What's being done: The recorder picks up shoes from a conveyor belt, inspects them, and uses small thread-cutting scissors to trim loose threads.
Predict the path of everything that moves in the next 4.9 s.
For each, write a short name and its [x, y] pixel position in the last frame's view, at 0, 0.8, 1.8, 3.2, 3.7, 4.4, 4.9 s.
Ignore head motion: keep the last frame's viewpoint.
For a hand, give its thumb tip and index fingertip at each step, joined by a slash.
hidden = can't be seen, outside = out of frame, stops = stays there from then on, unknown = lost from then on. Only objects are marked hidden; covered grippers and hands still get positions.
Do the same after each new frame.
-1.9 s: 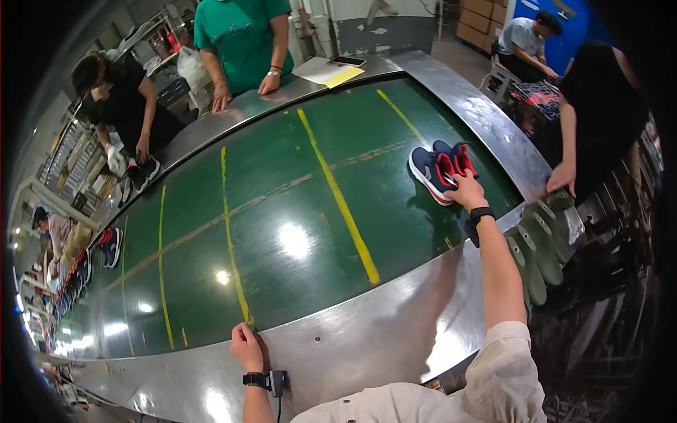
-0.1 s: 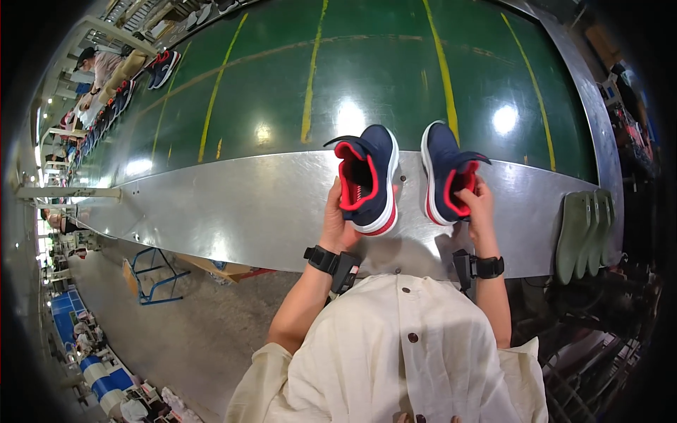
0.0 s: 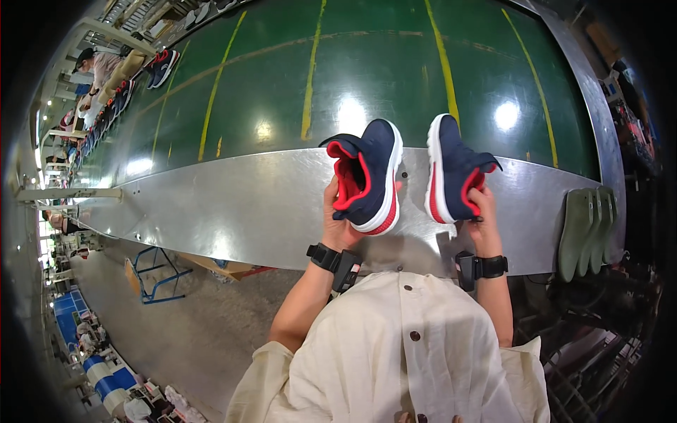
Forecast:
navy sneaker with red lining: [368, 177] [381, 185] hidden [402, 188] [406, 189] [395, 179] [392, 173]
navy sneaker with red lining: [455, 171] [464, 159] stops
small black thread snips: hidden hidden [422, 194] [412, 207] [413, 209] [423, 209] [422, 207]
left hand: [330, 172]/[368, 156] [337, 178]/[399, 173] unknown
right hand: [467, 189]/[463, 172] [487, 191]/[490, 168] [429, 208]/[441, 190] [418, 217]/[429, 201] [424, 218]/[433, 206] [418, 218]/[431, 211] [418, 216]/[432, 210]

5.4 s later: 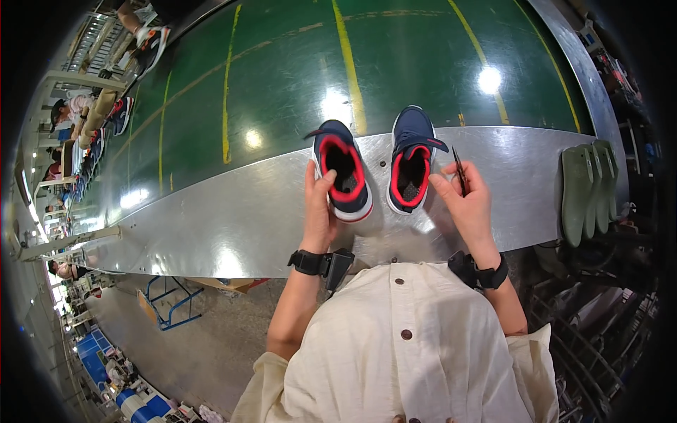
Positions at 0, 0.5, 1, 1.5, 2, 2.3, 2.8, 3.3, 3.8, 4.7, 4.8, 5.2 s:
navy sneaker with red lining: [342, 171] [346, 175] [360, 178] [357, 175] [365, 160] [365, 152] [363, 173] [365, 156] [370, 144] stops
navy sneaker with red lining: [410, 159] [431, 163] [432, 168] [432, 168] [439, 152] [436, 142] [431, 162] [444, 143] [453, 126] [391, 137] [397, 140] [424, 161]
small black thread snips: [460, 172] hidden hidden hidden hidden hidden hidden hidden hidden [487, 179] [487, 187] [462, 215]
left hand: [324, 173]/[324, 157] [337, 199]/[340, 192] [329, 204]/[348, 190] [327, 196]/[344, 184] [372, 196]/[326, 154] [367, 194]/[341, 154] [342, 171]/[330, 159] [341, 153]/[361, 151] [340, 150]/[315, 125] [359, 136]/[375, 129] [362, 140]/[375, 134] [381, 149]/[391, 153]
right hand: [431, 180]/[445, 172] [446, 182]/[436, 173] [443, 190]/[428, 179] [433, 207]/[430, 181] [445, 187]/[461, 152] [450, 186]/[458, 150] [457, 157]/[458, 144] [463, 143]/[441, 140] [461, 135]/[420, 132] [482, 187]/[484, 158] [479, 202]/[487, 168] [468, 226]/[479, 203]

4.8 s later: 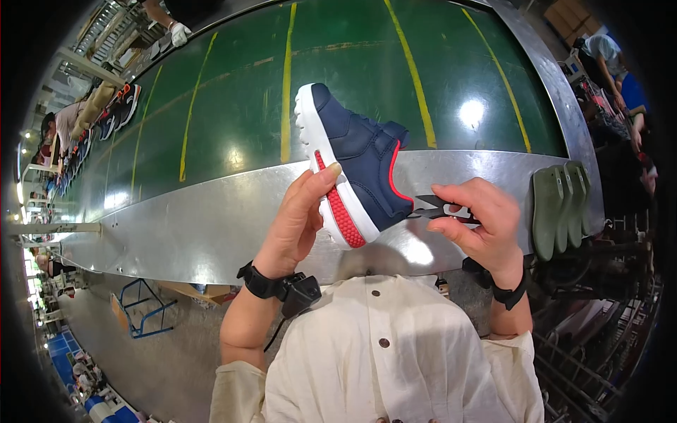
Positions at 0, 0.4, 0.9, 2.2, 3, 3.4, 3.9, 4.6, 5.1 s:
navy sneaker with red lining: [351, 164] [372, 182] [375, 185] [381, 188] [428, 192] [413, 201] [417, 193] [410, 166] [394, 155]
small black thread snips: [440, 208] [416, 233] [417, 236] [462, 177] [461, 162] [461, 153] [469, 158] [480, 155] [457, 191]
left hand: [327, 164]/[343, 159] [344, 173]/[356, 177] [350, 178]/[359, 180] [347, 175]/[387, 182] [390, 183]/[396, 175] [397, 170]/[406, 178] [400, 173]/[408, 166] [406, 200]/[425, 166] [396, 206]/[420, 175]
right hand: [432, 222]/[440, 190] [422, 244]/[432, 223] [426, 249]/[432, 225] [434, 191]/[450, 159] [442, 154]/[439, 154] [442, 152]/[436, 160] [454, 152]/[445, 160] [471, 156]/[461, 155] [450, 199]/[461, 176]

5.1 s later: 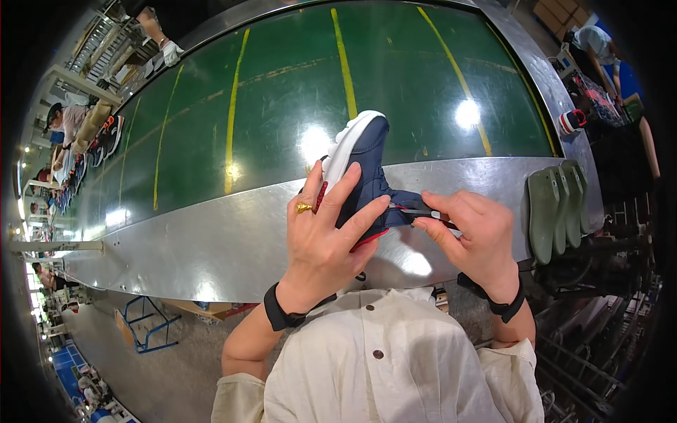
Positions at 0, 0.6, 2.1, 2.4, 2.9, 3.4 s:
navy sneaker with red lining: [332, 192] [332, 192] [332, 192] [332, 192] [362, 190] [354, 10]
navy sneaker with red lining: [360, 180] [368, 182] [403, 207] [398, 201] [393, 160] [338, 26]
small black thread snips: [427, 215] [440, 216] [423, 192] [418, 207] [424, 200] [445, 234]
left hand: [367, 232]/[385, 201] [370, 235]/[388, 204] [375, 194]/[374, 181] [360, 228]/[373, 203] [352, 171]/[351, 168] [357, 36]/[344, 40]
right hand: [420, 224]/[431, 199] [424, 224]/[430, 206] [425, 199]/[421, 192] [418, 215]/[414, 207] [417, 202]/[416, 194] [449, 236]/[449, 224]

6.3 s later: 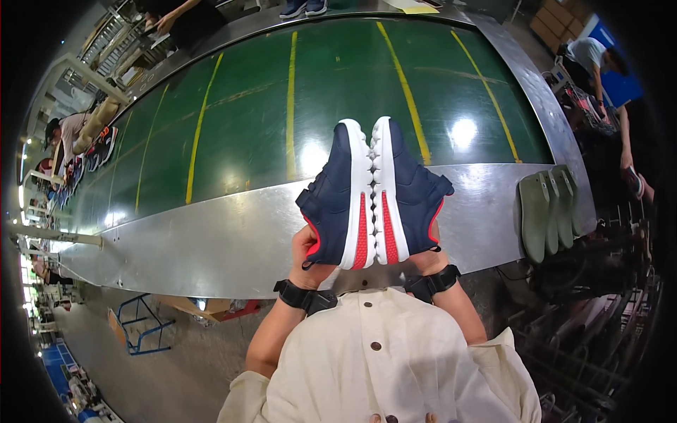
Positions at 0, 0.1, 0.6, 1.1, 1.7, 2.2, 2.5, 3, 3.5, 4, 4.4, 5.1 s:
navy sneaker with red lining: [338, 196] [336, 196] [344, 175] [337, 210] [344, 208] [349, 211] [350, 213] [351, 220] [352, 215] [352, 217] [354, 215] [350, 218]
navy sneaker with red lining: [407, 192] [407, 191] [400, 177] [381, 211] [388, 203] [390, 197] [395, 198] [394, 192] [394, 192] [394, 192] [394, 192] [418, 203]
small black thread snips: hidden hidden [426, 206] [418, 207] [426, 202] [411, 194] [407, 165] [449, 194] [383, 249] [381, 248] [431, 229] [445, 214]
left hand: [330, 229]/[333, 229] [329, 237]/[331, 233] [340, 224]/[327, 182] [329, 214]/[309, 192] [323, 204]/[339, 203] [360, 228]/[354, 195] [362, 225]/[355, 191] [357, 210]/[354, 196] [361, 230]/[356, 185] [341, 187]/[332, 159] [338, 204]/[333, 177] [341, 236]/[330, 213]
right hand: [407, 212]/[394, 196] [404, 221]/[400, 197] [417, 210]/[422, 179] [404, 213]/[412, 200] [414, 207]/[414, 208] [393, 203]/[397, 182] [393, 172]/[397, 178] [424, 194]/[421, 196] [377, 259]/[379, 240] [377, 259]/[377, 242] [416, 226]/[416, 217] [427, 219]/[424, 212]

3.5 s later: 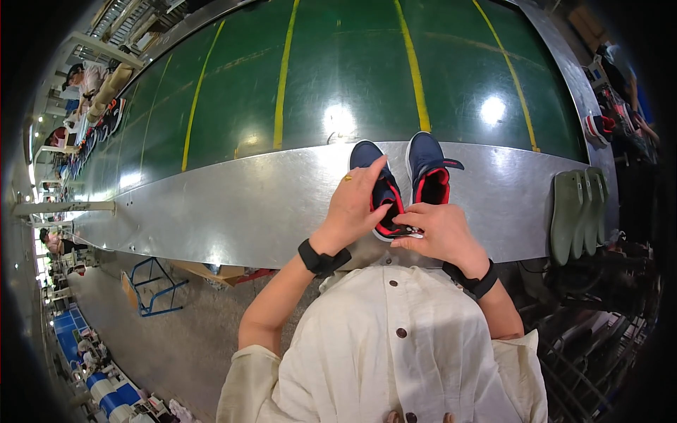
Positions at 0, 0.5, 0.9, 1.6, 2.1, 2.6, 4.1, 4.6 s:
navy sneaker with red lining: [377, 190] [376, 192] [379, 192] [372, 194] [377, 178] [378, 187] outside outside
navy sneaker with red lining: [428, 172] [428, 172] [428, 172] [452, 188] [433, 179] [420, 187] outside outside
small black thread snips: [407, 232] [405, 230] [461, 216] [476, 199] [459, 196] [479, 196] [487, 193] hidden
left hand: [385, 207]/[384, 158] [366, 157]/[359, 125] [362, 176]/[359, 146] [363, 211]/[352, 185] [369, 198]/[362, 178] [409, 198]/[417, 190] outside unknown
right hand: [400, 242]/[404, 221] [400, 241]/[402, 222] [445, 211]/[446, 200] [457, 203]/[454, 194] [445, 196]/[444, 182] [467, 194]/[463, 188] [481, 195]/[479, 194] [479, 196]/[480, 195]

